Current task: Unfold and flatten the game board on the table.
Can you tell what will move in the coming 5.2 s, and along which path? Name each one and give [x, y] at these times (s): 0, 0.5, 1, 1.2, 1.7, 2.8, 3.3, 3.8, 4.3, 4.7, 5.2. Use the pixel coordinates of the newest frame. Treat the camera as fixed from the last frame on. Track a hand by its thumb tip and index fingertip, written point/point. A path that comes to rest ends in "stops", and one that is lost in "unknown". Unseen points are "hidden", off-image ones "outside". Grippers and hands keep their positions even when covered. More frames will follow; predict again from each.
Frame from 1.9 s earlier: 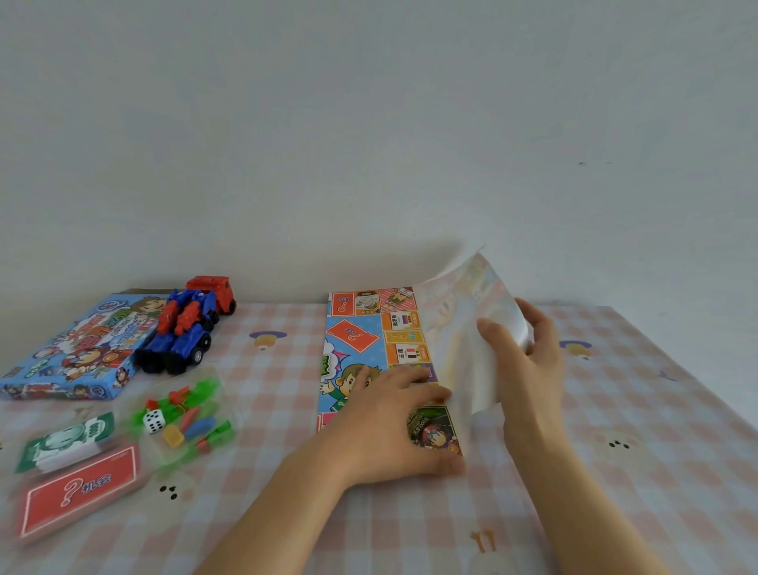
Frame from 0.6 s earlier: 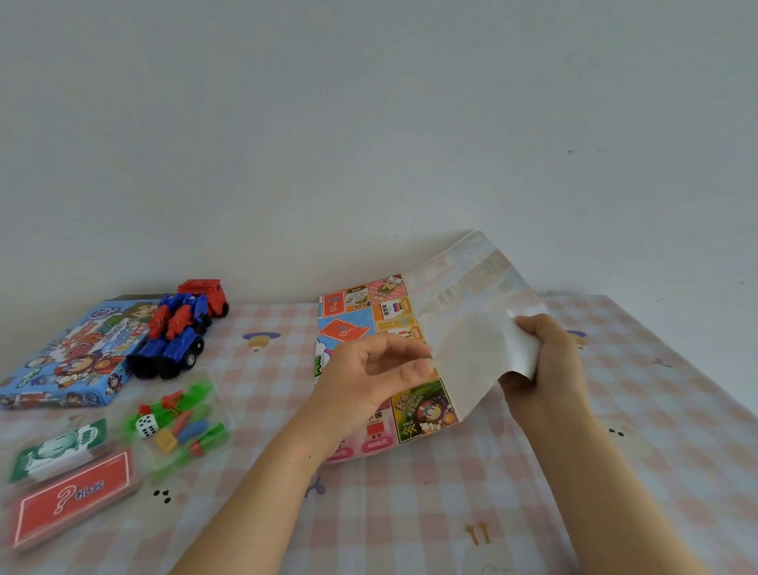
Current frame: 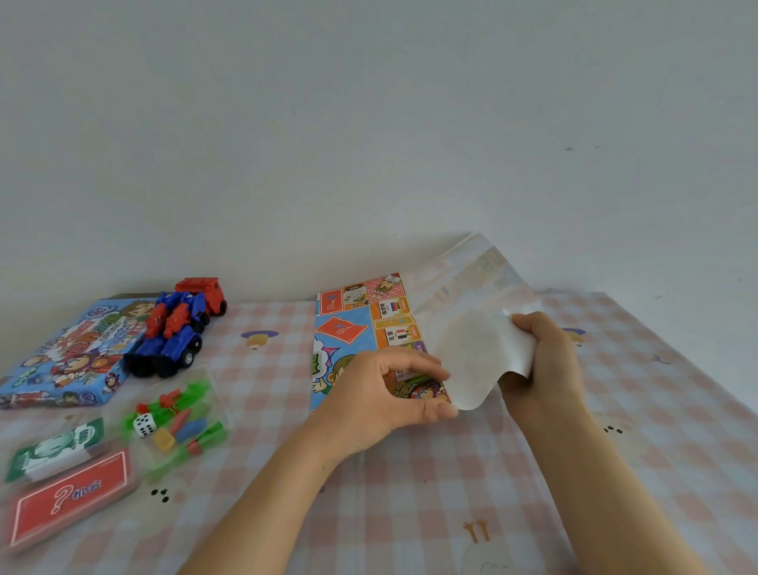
colorful paper game board: [420, 334] [417, 329] [412, 327] [412, 327] [417, 295] [417, 285] [428, 249] [408, 285] [406, 273] [411, 283] [422, 291]
left hand: [460, 409]/[455, 374] [446, 366]/[437, 370] [461, 404]/[448, 399] [471, 428]/[451, 387] [406, 316]/[392, 337] [402, 228]/[400, 264] [395, 202]/[399, 239] [377, 186]/[384, 250] [393, 201]/[402, 226] [393, 230]/[409, 268] [385, 226]/[343, 75]
right hand: [505, 319]/[507, 318] [502, 320]/[504, 318] [495, 313]/[492, 314] [494, 311]/[488, 313] [500, 289]/[468, 316] [462, 319]/[446, 300] [529, 315]/[554, 263] [493, 256]/[513, 292] [443, 235]/[540, 167] [463, 241]/[496, 254] [496, 296]/[490, 288]

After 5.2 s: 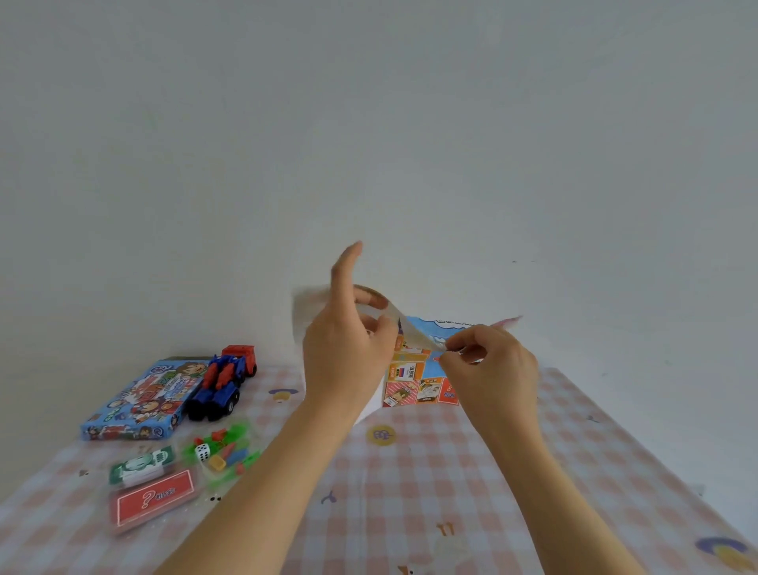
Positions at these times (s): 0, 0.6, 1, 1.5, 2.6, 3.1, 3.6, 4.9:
colorful paper game board: [406, 350] [412, 357] [420, 364] [423, 352] [435, 414] [436, 421] [435, 421] [424, 440]
left hand: [387, 314]/[371, 247] [402, 312]/[404, 316] [414, 316]/[419, 322] [395, 314]/[401, 306] [388, 424]/[391, 423] [353, 435]/[341, 409] [317, 426]/[314, 393] [302, 449]/[314, 432]
right hand: [451, 356]/[446, 351] [423, 324]/[466, 333] [432, 323]/[467, 326] [482, 344]/[480, 316] [534, 404]/[510, 387] [392, 490]/[394, 446] [393, 474]/[396, 440] [421, 449]/[427, 417]

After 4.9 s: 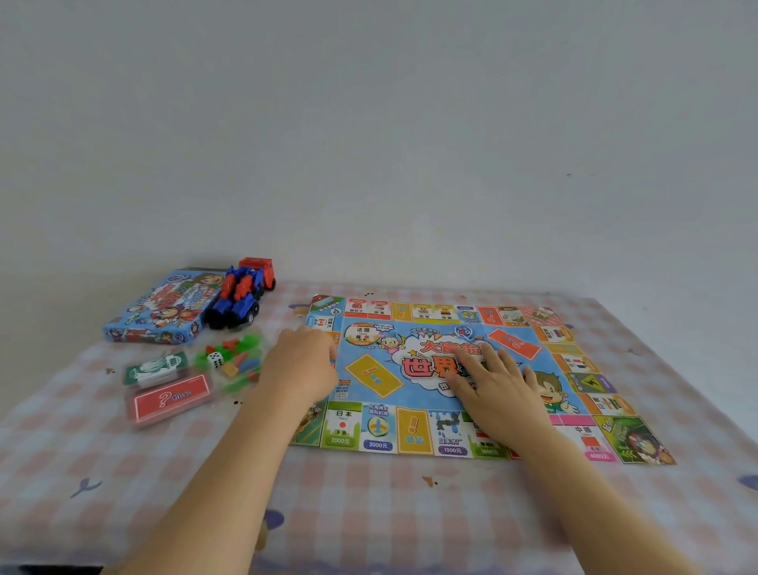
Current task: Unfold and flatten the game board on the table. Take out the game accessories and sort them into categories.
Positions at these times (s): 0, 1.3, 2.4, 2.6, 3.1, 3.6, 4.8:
clear plastic tray of cards and accessories: [198, 376] [198, 376] [198, 376] [198, 376] [183, 378] [194, 387] [327, 361]
small clear plastic bag: [243, 364] [243, 364] [243, 364] [243, 364] [241, 363] [250, 362] [347, 333]
white die: [216, 358] [216, 358] hidden hidden [181, 362] [189, 362] [318, 339]
red pawn: [239, 359] [239, 359] hidden hidden [208, 361] [220, 358] hidden
blue pawn: [249, 365] [249, 365] [249, 365] [249, 365] [246, 363] [256, 359] [341, 328]
yellow pawn: [230, 370] [230, 370] [230, 370] [230, 370] [228, 369] [236, 368] [345, 340]
left hand: [324, 362]/[336, 347] [408, 367]/[388, 327] [277, 325]/[276, 302] [199, 338]/[199, 319] [170, 346]/[173, 330] [191, 336]/[190, 342] [293, 313]/[295, 334]
right hand: [447, 370]/[454, 340] [438, 369]/[447, 336] [336, 339]/[330, 329] [286, 343]/[283, 347] [274, 352]/[277, 362] [287, 345]/[284, 361] [357, 317]/[347, 320]

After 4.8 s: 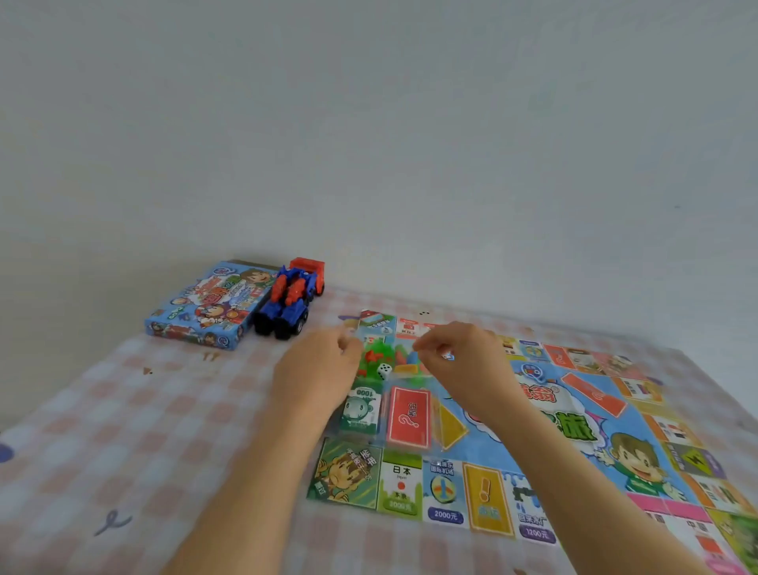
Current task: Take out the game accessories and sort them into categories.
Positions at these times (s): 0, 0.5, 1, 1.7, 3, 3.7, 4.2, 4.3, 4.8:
small clear plastic bag: [409, 362] hidden hidden [409, 361] [415, 364] [407, 360] [421, 345] [429, 342] [424, 349]
white die: [385, 370] hidden hidden [436, 350] [493, 385] hidden hidden hidden hidden
red pawn: hidden hidden hidden [399, 354] [403, 356] [408, 351] [412, 347] [417, 344] [417, 352]
blue pawn: [402, 354] hidden hidden [412, 358] [415, 359] [400, 362] [421, 362] [425, 360] [428, 368]
yellow pawn: [406, 370] hidden hidden [403, 370] [408, 370] [396, 375] [429, 342] [436, 339] [432, 348]
green pawn: hidden hidden hidden [424, 363] [426, 363] [416, 360] [408, 358] [413, 354] [415, 364]
left hand: [352, 332]/[351, 356] [362, 344]/[371, 335] [358, 345]/[366, 340] [376, 344]/[383, 339] [355, 322]/[365, 315] [374, 336]/[377, 329] [368, 350]/[370, 342] [365, 352]/[368, 343] [349, 339]/[357, 330]
right hand: [424, 346]/[411, 347] [370, 361]/[369, 363] [378, 364]/[364, 360] [431, 359]/[435, 338] [485, 354]/[479, 347] [395, 376]/[401, 362] [456, 332]/[441, 334] [461, 335]/[447, 336] [455, 337]/[448, 337]

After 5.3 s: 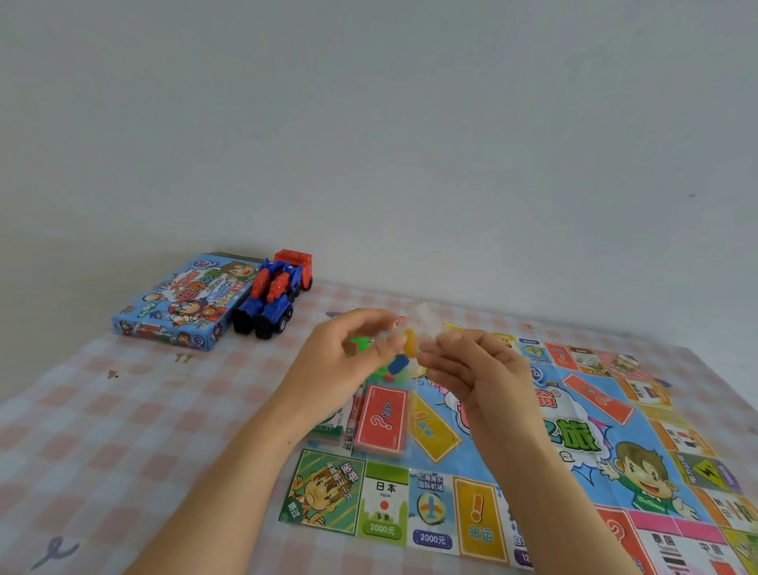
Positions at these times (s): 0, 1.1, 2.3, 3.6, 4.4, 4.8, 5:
small clear plastic bag: [412, 341] [403, 366] [407, 368] [412, 357] [467, 383] [457, 372] [445, 356]
red pawn: hidden hidden hidden [398, 352] [456, 397] [486, 420] [486, 420]
blue pawn: [399, 364] hidden hidden [397, 370] [458, 393] [474, 427] [474, 427]
yellow pawn: [411, 344] hidden hidden [418, 363] [454, 416] [437, 425] [437, 425]
green pawn: hidden hidden hidden [391, 361] [436, 392] [459, 408] [459, 408]
left hand: [409, 337]/[406, 316] [412, 340]/[390, 365] [410, 364]/[405, 363] [391, 332]/[394, 333] [490, 343]/[477, 347] [468, 324]/[463, 327] [438, 310]/[440, 319]
right hand: [442, 339]/[432, 340] [396, 378]/[414, 389] [398, 374]/[420, 388] [439, 360]/[455, 354] [510, 367]/[510, 365] [509, 355]/[506, 355] [478, 370]/[476, 351]

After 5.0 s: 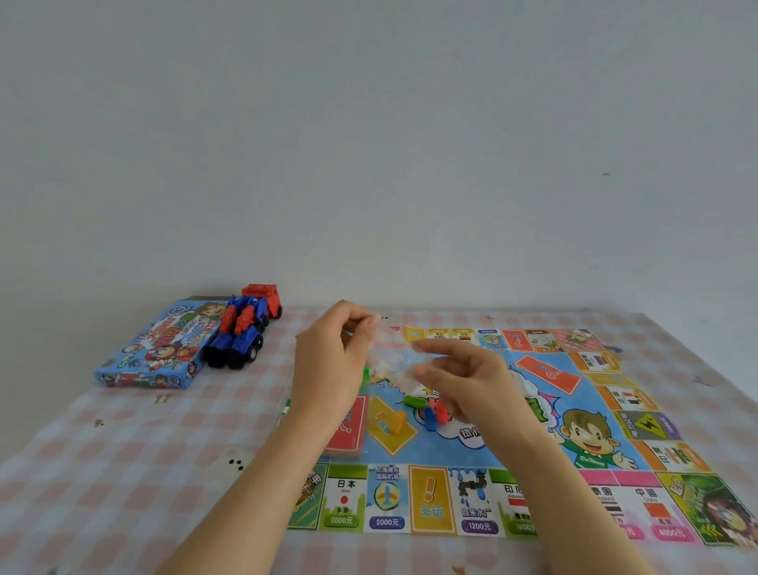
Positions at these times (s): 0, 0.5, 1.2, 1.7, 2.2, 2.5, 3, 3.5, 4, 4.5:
small clear plastic bag: [393, 356] [380, 354] [187, 327] [196, 326] [186, 326] [186, 326] [186, 326] [186, 326] hidden hidden
red pawn: [441, 413] [441, 413] [441, 413] [441, 413] [441, 413] [441, 413] [466, 404] [548, 401] [708, 478] [691, 479]
left hand: [373, 316]/[377, 323] [354, 325]/[357, 324] [155, 337]/[156, 318] [178, 326]/[186, 307] [397, 337]/[404, 332] [432, 367]/[442, 358] [428, 366]/[441, 361] [529, 385]/[540, 374] [666, 436]/[677, 433] [667, 451]/[677, 445]
right hand: [414, 363]/[412, 347] [410, 362]/[410, 335] [232, 335]/[207, 315] [229, 334]/[204, 316] [447, 338]/[429, 327] [447, 398]/[434, 385] [449, 394]/[431, 385] [545, 409]/[545, 393] [707, 480]/[715, 469] [697, 485]/[707, 474]

